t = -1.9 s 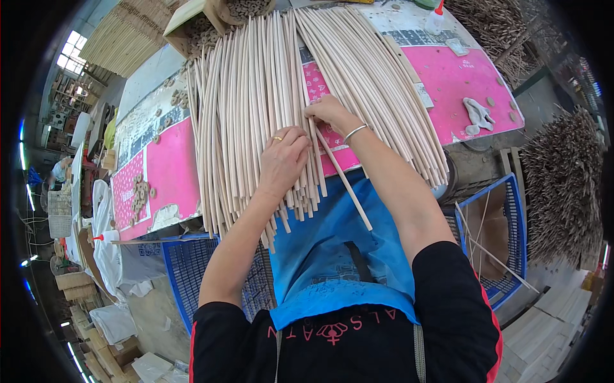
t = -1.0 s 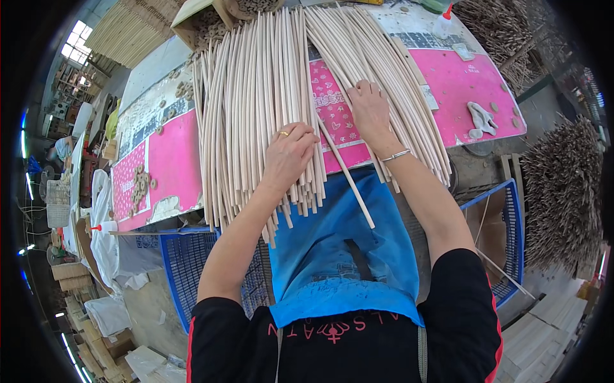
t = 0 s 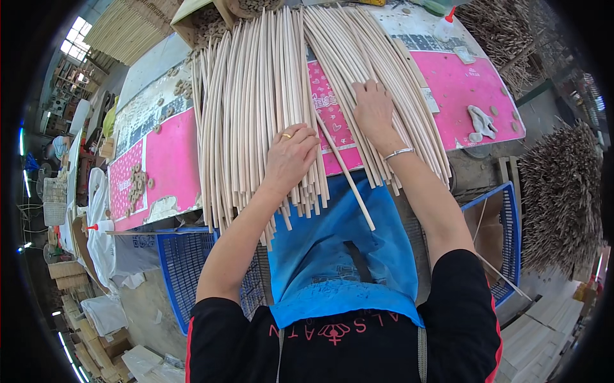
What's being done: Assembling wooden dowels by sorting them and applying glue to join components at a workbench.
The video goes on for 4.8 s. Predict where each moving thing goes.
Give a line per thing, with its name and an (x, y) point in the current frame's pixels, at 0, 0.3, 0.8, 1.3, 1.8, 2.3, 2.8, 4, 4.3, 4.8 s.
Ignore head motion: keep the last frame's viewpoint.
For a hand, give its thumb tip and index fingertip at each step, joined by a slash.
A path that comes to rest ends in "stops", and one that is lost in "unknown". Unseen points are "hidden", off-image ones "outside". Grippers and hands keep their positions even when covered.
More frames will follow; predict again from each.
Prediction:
long pale wooden dowel: (329, 140) (329, 140) (329, 140) (329, 140) (329, 140) (329, 140) (338, 152) (349, 159) (407, 201) (285, 92)
long pale wooden dowel: hidden (315, 105) (325, 104) (342, 97) hidden hidden hidden hidden hidden hidden
long pale wooden dowel: hidden hidden (315, 108) (315, 108) (320, 107) (338, 105) hidden hidden hidden hidden
right hand: (361, 101)/(358, 88) (320, 108)/(320, 102) (321, 108)/(330, 97) (342, 106)/(340, 92) (315, 115)/(319, 96) (349, 104)/(350, 92) (321, 117)/(322, 111) (389, 251)/(382, 252) (436, 307)/(429, 306) (339, 175)/(326, 172)

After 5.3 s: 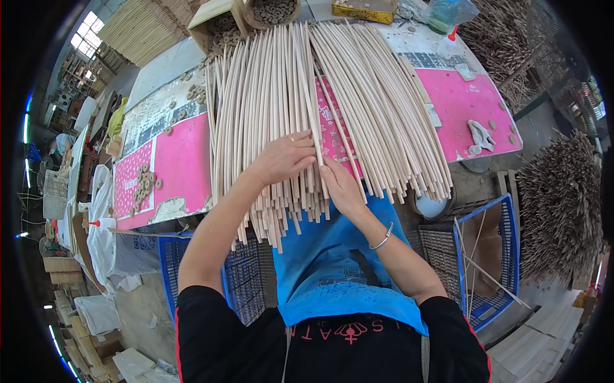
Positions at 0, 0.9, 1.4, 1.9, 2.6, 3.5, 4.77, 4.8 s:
long pale wooden dowel: (312, 96) (323, 101) (330, 124) (348, 130) hidden hidden hidden hidden
long pale wooden dowel: hidden hidden (322, 141) (326, 140) (325, 138) (339, 147) stops
left hand: (311, 159)/(317, 152) (319, 151)/(320, 141) (318, 152)/(316, 150) (314, 151)/(314, 149) (309, 151)/(306, 149) (298, 156)/(300, 150) (304, 155)/(309, 144) (305, 155)/(308, 144)
right hand: (321, 169)/(319, 158) (323, 176)/(326, 152) (331, 201)/(338, 178) (367, 195)/(366, 179) (323, 206)/(320, 210) (310, 202)/(307, 197) (335, 213)/(329, 210) (329, 219)/(322, 215)

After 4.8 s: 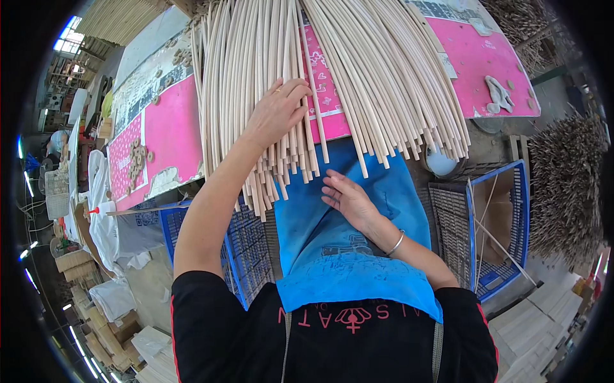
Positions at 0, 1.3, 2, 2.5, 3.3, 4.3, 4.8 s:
long pale wooden dowel: (312, 81) (338, 72) hidden hidden hidden hidden hidden
long pale wooden dowel: hidden (314, 85) (329, 74) (340, 82) hidden hidden hidden
long pale wooden dowel: hidden hidden hidden hidden (300, 81) (333, 76) hidden
left hand: (304, 106)/(308, 93) (305, 110)/(303, 107) (303, 111)/(304, 106) (305, 109)/(303, 105) (297, 107)/(301, 99) (314, 112)/(323, 87) (295, 107)/(300, 91)
right hand: (334, 175)/(327, 171) (334, 150)/(324, 155) (345, 133)/(339, 138) (315, 165)/(313, 167) (316, 151)/(309, 148) (348, 139)/(341, 142) (322, 152)/(320, 151)

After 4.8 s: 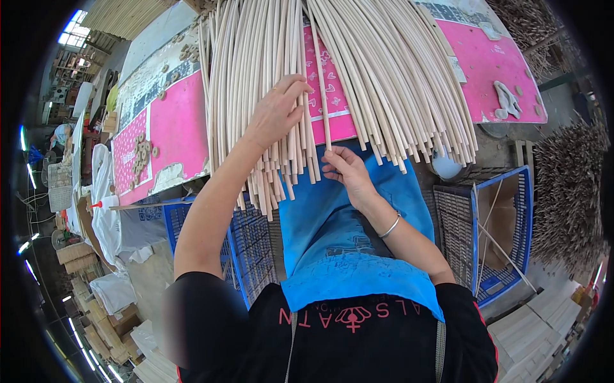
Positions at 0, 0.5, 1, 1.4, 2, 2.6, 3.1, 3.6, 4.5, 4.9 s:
long pale wooden dowel: (321, 81) (339, 75) hidden hidden hidden hidden hidden hidden hidden hidden
long pale wooden dowel: hidden (320, 75) (333, 78) (333, 78) hidden hidden hidden hidden hidden hidden
long pale wooden dowel: hidden (312, 75) (310, 77) (312, 77) (325, 77) hidden hidden hidden hidden hidden
long pale wooden dowel: hidden hidden hidden hidden (311, 96) (312, 93) (342, 86) hidden hidden hidden
long pale wooden dowel: hidden hidden hidden hidden hidden hidden hidden (312, 78) (314, 81) (328, 84)
left hand: (301, 106)/(306, 91) (312, 111)/(311, 103) (301, 106)/(307, 100) (305, 110)/(311, 104) (314, 107)/(317, 98) (302, 108)/(309, 98) (299, 107)/(309, 100) (299, 108)/(311, 93) (289, 105)/(298, 95) (288, 103)/(304, 91)
right hand: (328, 152)/(325, 152) (320, 153)/(319, 153) (324, 152)/(320, 154) (308, 154)/(311, 154) (324, 139)/(318, 147) (315, 163)/(313, 172) (368, 152)/(362, 157) (312, 153)/(311, 152) (302, 156)/(302, 159) (349, 146)/(339, 149)

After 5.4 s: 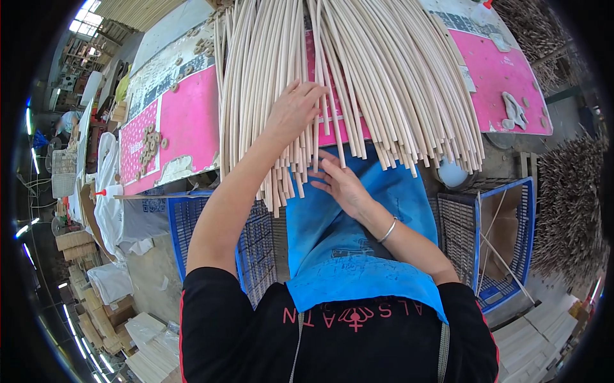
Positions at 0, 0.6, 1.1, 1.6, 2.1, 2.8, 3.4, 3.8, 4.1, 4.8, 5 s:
long pale wooden dowel: (329, 91) (332, 93) (338, 77) hidden hidden hidden hidden hidden hidden hidden hidden
long pale wooden dowel: (318, 94) (319, 92) (313, 81) (313, 81) (315, 85) (304, 95) (304, 95) (304, 95) (304, 95) (304, 92) (308, 93)
long pale wooden dowel: hidden hidden hidden hidden hidden (337, 87) (321, 92) (324, 91) (325, 95) stops
left hand: (315, 109)/(328, 89) (316, 106)/(328, 94) (379, 133)/(369, 107) (380, 164)/(375, 135) (321, 161)/(322, 155) (354, 153)/(355, 151) (333, 157)/(333, 154) (338, 160)/(338, 154) (338, 160)/(337, 155) (303, 152)/(316, 151) (309, 154)/(323, 150)
right hand: (325, 159)/(315, 155) (347, 171)/(335, 172) (354, 114)/(343, 110) (325, 114)/(316, 112) (332, 115)/(319, 116) (338, 118)/(329, 117) (335, 112)/(326, 106) (336, 117)/(331, 114) (335, 118)/(330, 114) (335, 116)/(329, 112) (335, 115)/(326, 110)

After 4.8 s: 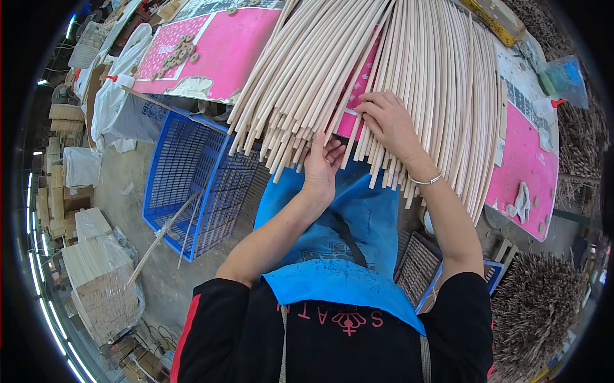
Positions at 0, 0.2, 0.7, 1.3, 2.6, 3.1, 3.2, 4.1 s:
left hand: (320, 130)/(332, 136) (324, 135)/(338, 139) (341, 147)/(349, 153) (323, 139)/(334, 138) (327, 133)/(333, 138) (342, 144)/(348, 145) (341, 144)/(346, 145) (332, 142)/(335, 144)
right hand: (367, 115)/(363, 109) (368, 114)/(362, 105) (369, 115)/(359, 107) (358, 113)/(364, 109) (366, 117)/(359, 107) (361, 115)/(344, 105) (360, 114)/(345, 107) (362, 109)/(358, 105)

